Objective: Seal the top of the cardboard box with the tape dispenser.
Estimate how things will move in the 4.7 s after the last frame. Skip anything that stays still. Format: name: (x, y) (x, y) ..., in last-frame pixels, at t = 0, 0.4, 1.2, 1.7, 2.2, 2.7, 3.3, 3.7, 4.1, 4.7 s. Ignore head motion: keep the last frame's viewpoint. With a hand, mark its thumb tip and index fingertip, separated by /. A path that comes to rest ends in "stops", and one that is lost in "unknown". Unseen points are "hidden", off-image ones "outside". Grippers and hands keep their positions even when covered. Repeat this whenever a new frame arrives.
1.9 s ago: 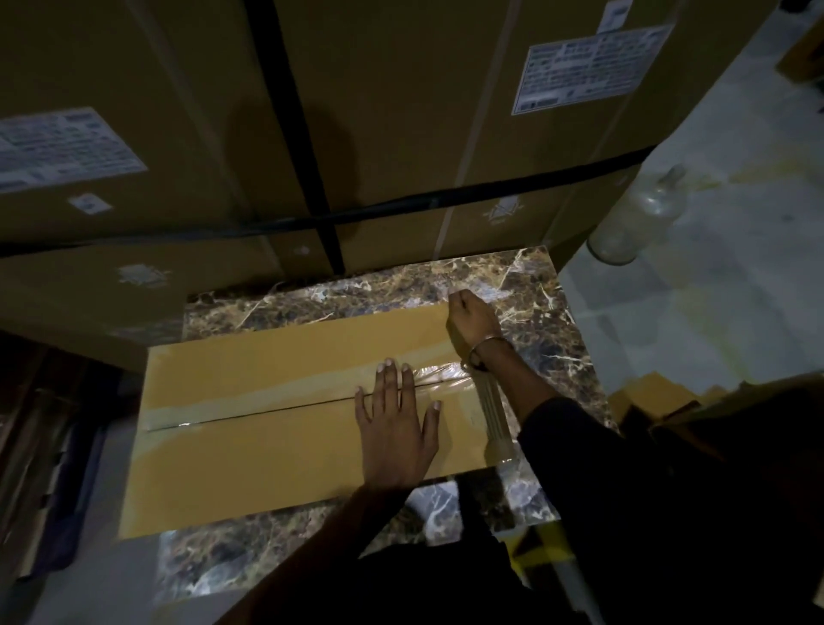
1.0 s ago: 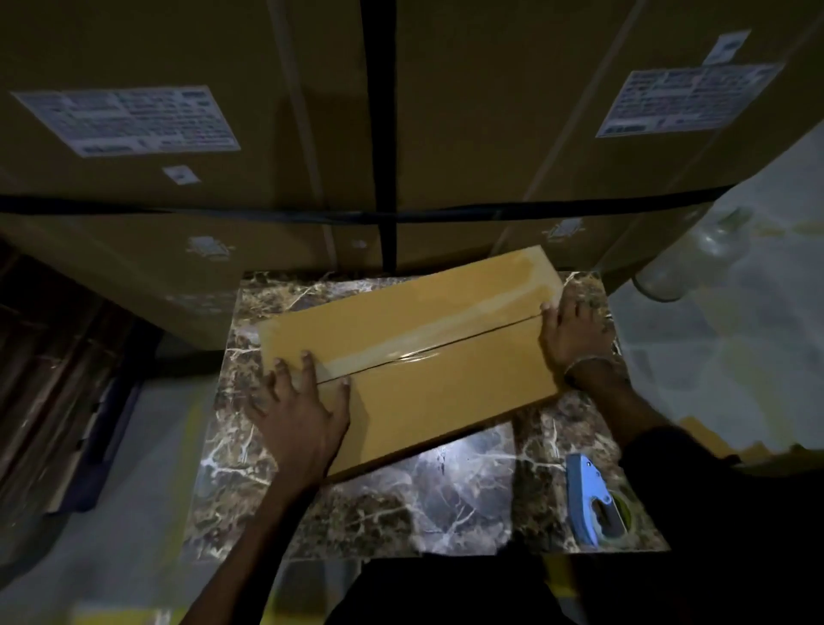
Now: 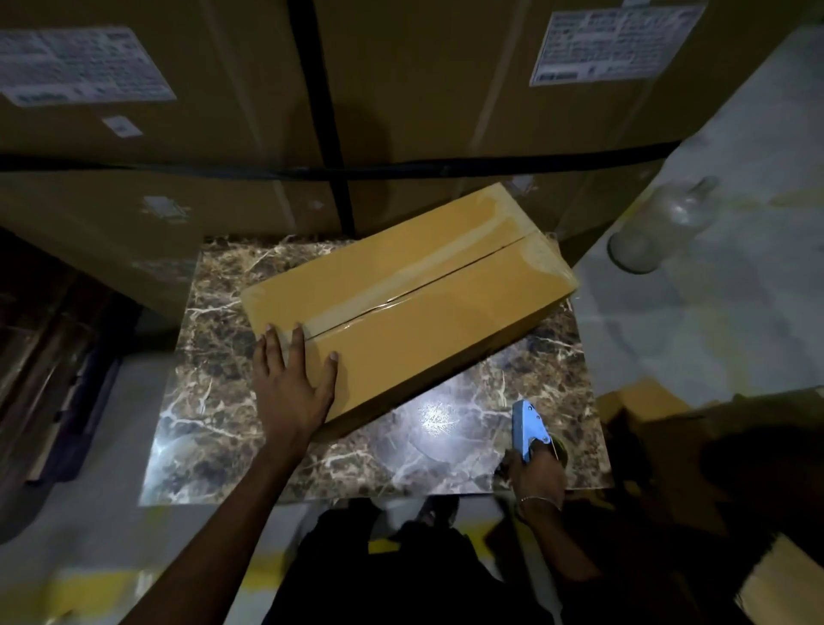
blue tape dispenser: (533, 433) (444, 410) (204, 360) (159, 319) (158, 304) (196, 313) (190, 331) (216, 354) (237, 394) (254, 412)
left hand: (330, 354)/(295, 327) (340, 353)/(340, 348) (256, 338)/(264, 338) (222, 277)/(232, 280) (248, 278)/(244, 284) (256, 294)/(252, 293) (249, 289)/(242, 289) (253, 300)/(258, 294) (253, 298)/(251, 288) (276, 332)/(272, 291)
right hand: (511, 457)/(528, 461) (471, 430)/(470, 416) (282, 376)/(281, 361) (227, 326)/(262, 350) (228, 304)/(256, 318) (230, 303)/(259, 323) (237, 319)/(257, 343) (258, 340)/(279, 363) (269, 376)/(296, 397) (286, 399)/(299, 429)

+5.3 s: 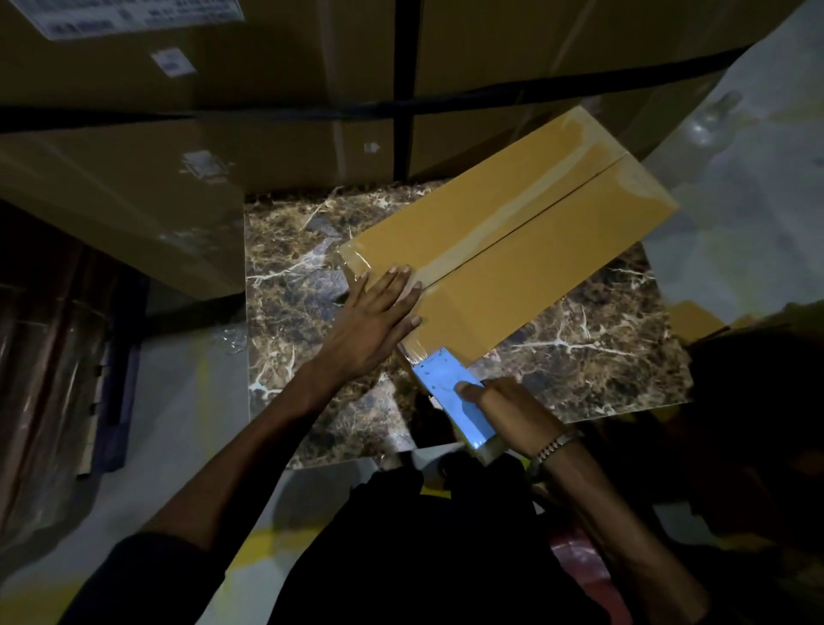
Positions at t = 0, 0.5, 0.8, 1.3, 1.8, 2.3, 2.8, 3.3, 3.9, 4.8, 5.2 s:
blue tape dispenser: (458, 398) (478, 426) (490, 437) (487, 436) (565, 381) (561, 366) (572, 378) stops
left hand: (414, 318)/(417, 282) (447, 344)/(420, 284) (446, 344)/(420, 284) (447, 344)/(420, 284) (456, 348)/(422, 285) (462, 379)/(432, 311) (431, 320)/(381, 309) (386, 275)/(339, 266) (380, 240)/(325, 235) (444, 282)/(353, 269) (429, 278)/(370, 281)
right hand: (459, 380)/(493, 407) (472, 409)/(472, 431) (498, 420)/(496, 449) (481, 426)/(480, 440) (560, 376)/(568, 395) (560, 356)/(576, 369) (466, 292)/(481, 269) (466, 293)/(481, 270) (465, 293)/(480, 270) (461, 292)/(479, 263) (523, 257)/(528, 223)

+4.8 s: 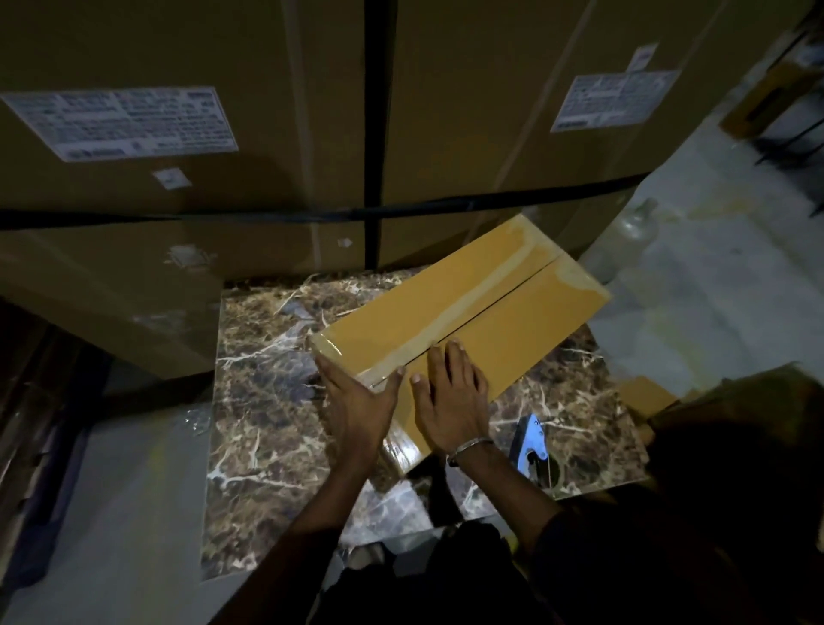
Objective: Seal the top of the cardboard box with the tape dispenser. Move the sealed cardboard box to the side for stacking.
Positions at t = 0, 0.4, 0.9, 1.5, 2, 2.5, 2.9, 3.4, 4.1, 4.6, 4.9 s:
narrow taped cardboard box: (457, 335) (474, 324) (471, 328) (238, 536) outside outside outside outside hidden hidden hidden
left hand: (405, 367)/(321, 354) (390, 363)/(337, 365) (387, 368)/(368, 393) outside outside outside outside outside (450, 398)/(444, 373) (717, 428)/(741, 419) outside
right hand: (421, 375)/(437, 348) (476, 343)/(481, 313) (558, 243)/(573, 256) (301, 368)/(324, 331) outside outside outside outside (481, 380)/(478, 363) (819, 427)/(817, 419) outside

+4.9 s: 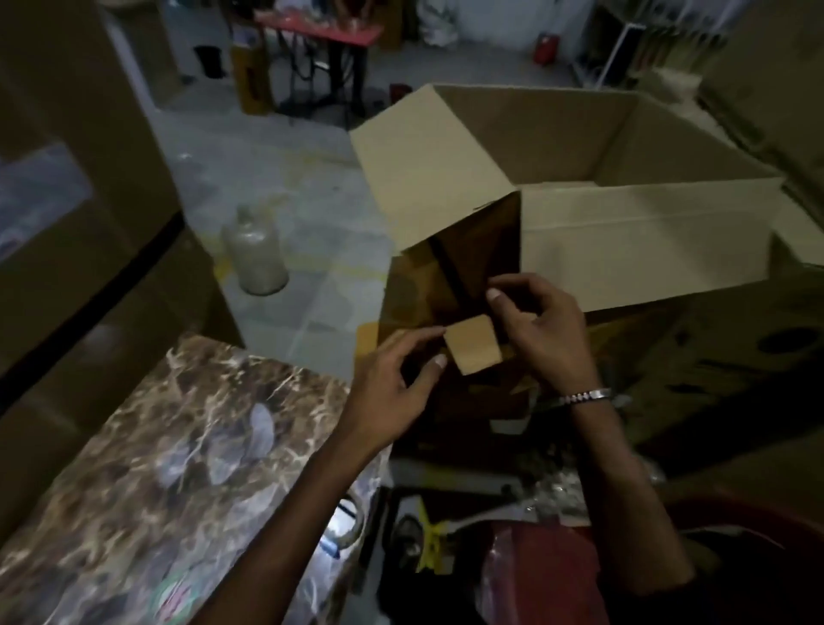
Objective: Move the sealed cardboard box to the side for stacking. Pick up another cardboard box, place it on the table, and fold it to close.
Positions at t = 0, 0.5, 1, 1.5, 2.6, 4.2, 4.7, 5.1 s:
wide cardboard box with flaps: (573, 213) (587, 133) (590, 122) (570, 121) outside outside outside outside
left hand: (438, 356)/(440, 330) (502, 153)/(466, 136) (480, 160)/(452, 144) (419, 177)/(415, 146) outside outside outside outside
right hand: (488, 292)/(484, 284) (658, 184)/(673, 201) (664, 174)/(687, 195) (637, 163)/(699, 160) outside/(260, 527) (238, 443)/(220, 417) (224, 513)/(238, 428) (231, 516)/(232, 419)

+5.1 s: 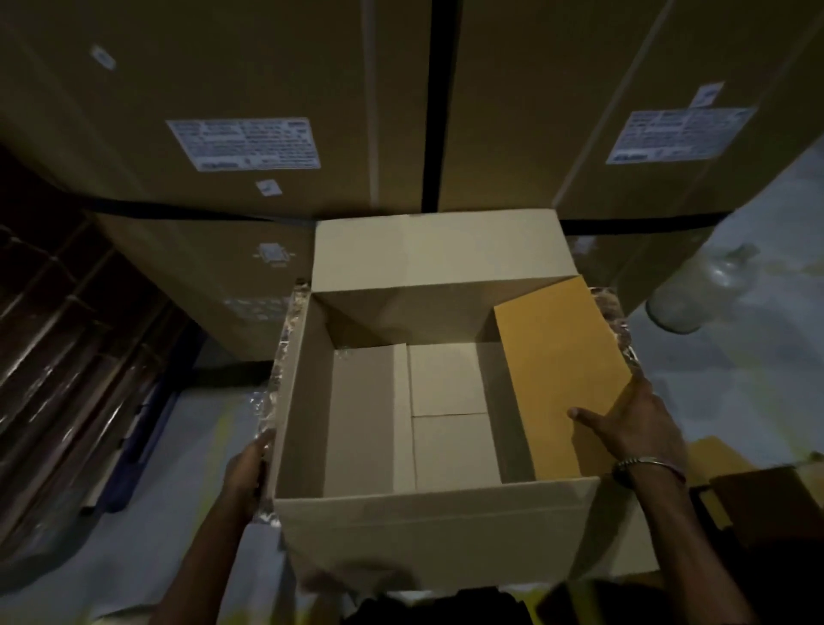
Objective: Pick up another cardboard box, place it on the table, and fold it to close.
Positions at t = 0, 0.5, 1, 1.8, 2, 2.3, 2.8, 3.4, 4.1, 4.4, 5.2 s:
wide cardboard box with flaps: (444, 399) (395, 406) (390, 411) (378, 408) (378, 406) (389, 433) (410, 446) (401, 391) stops
left hand: (277, 431)/(283, 453) (109, 443)/(69, 456) (287, 439)/(289, 419) (229, 508)/(176, 530) (217, 544)/(214, 573) (252, 608)/(255, 622) outside/(167, 614) (395, 444)/(359, 426) (400, 475)/(362, 450) (398, 467)/(363, 444) (296, 408)/(247, 408)
right hand: (563, 412)/(630, 373) (540, 413)/(578, 389) (523, 412)/(552, 395) (505, 420)/(530, 396) (505, 424)/(516, 377) (508, 434)/(488, 399) (520, 389)/(501, 378) (520, 323)/(518, 326) (499, 297)/(502, 267) (509, 297)/(501, 275) (498, 401)/(514, 364)

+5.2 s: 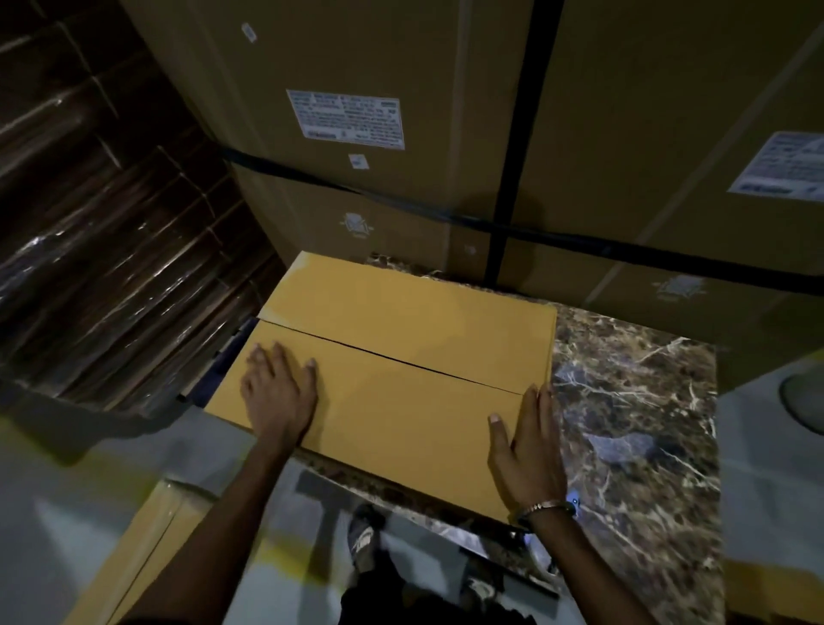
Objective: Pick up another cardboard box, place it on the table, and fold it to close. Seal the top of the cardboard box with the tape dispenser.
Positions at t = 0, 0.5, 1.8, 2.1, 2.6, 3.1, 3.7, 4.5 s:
blue tape dispenser: (566, 515) (566, 515) (568, 527) (517, 472) (381, 396) (339, 314) (308, 278) (328, 279)
wide cardboard box with flaps: (397, 376) (400, 344) (399, 333) stops
left hand: (311, 361)/(277, 349) (327, 311)/(277, 312) (454, 417)/(452, 382) (450, 404)/(456, 422) (359, 360)/(377, 371) (312, 305)/(323, 310) (266, 268)/(273, 276) (274, 277)/(279, 283)
right hand: (499, 416)/(532, 385) (532, 368)/(556, 345) (558, 526)/(561, 538) (523, 505)/(525, 469) (388, 394)/(401, 403) (355, 313)/(356, 320) (320, 270)/(334, 287) (327, 269)/(349, 289)

